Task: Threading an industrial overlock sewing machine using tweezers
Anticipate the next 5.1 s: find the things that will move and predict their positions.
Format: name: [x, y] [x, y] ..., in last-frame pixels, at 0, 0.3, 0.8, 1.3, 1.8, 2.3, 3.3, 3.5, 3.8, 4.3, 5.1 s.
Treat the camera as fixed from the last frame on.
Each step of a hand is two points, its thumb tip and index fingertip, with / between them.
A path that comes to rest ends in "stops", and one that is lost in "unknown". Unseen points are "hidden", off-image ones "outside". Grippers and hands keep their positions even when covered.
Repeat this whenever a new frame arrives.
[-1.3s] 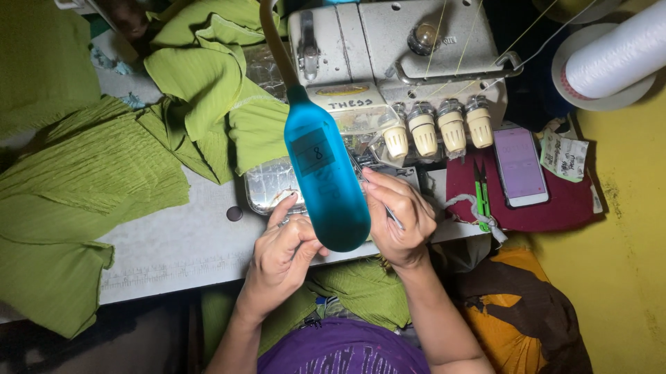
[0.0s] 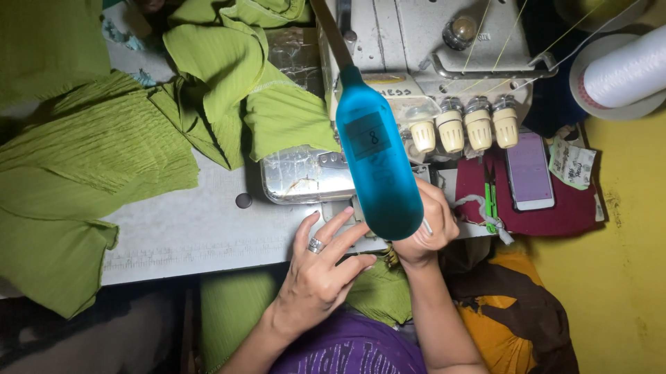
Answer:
metal tweezers: [425, 223] [422, 221] [448, 268] [416, 220] [412, 228] [412, 223] [414, 204] [411, 210] [409, 239] [411, 235] [415, 223]
left hand: [366, 262]/[369, 260] [368, 260]/[370, 260] [371, 238]/[377, 238] [354, 254]/[364, 251] [358, 252]/[368, 251] [361, 253]/[369, 252] [365, 253]/[371, 251] [366, 251]/[372, 250] [362, 252]/[368, 250] [363, 253]/[369, 252] [410, 296]/[421, 290]
right hand: [402, 191]/[407, 187] [403, 192]/[407, 186] [428, 249]/[436, 249] [398, 191]/[401, 188] [394, 193]/[399, 188] [395, 193]/[397, 185] [403, 185]/[403, 189] [397, 186]/[400, 184] [393, 201]/[401, 205] [399, 199]/[405, 205] [394, 219]/[378, 229]

